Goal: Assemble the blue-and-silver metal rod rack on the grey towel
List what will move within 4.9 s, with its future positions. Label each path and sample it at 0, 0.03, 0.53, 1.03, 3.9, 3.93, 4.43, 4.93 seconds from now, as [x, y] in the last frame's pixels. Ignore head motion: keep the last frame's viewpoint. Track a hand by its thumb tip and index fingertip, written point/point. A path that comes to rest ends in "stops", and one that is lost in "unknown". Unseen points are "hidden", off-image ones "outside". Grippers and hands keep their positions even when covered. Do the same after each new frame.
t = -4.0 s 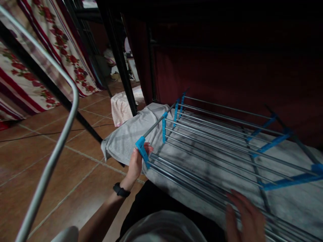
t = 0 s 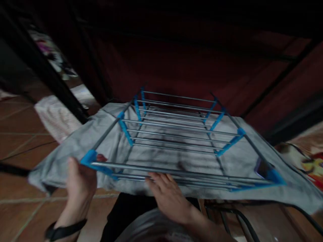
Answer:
blue-and-silver metal rod rack: [178, 140] [180, 141] [176, 139] [173, 140] [171, 142] stops
right hand: [153, 191]/[144, 181] [154, 189]/[146, 178] [145, 176]/[145, 173] [142, 176]/[142, 177] [107, 175]/[108, 170] [107, 176]/[108, 170] [125, 175]/[126, 174] [121, 174]/[124, 175]

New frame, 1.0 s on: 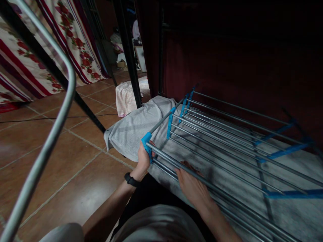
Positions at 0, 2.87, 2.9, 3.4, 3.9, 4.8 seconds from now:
left hand: [145, 138]/[154, 149] [146, 139]/[153, 146] [146, 139]/[153, 146] [142, 136]/[155, 148] [143, 136]/[156, 150] [151, 145]/[154, 144]
right hand: [178, 170]/[176, 172] [151, 155]/[151, 151] [151, 155]/[151, 150] [165, 162]/[165, 161] [161, 160]/[162, 161] [159, 161]/[156, 156]

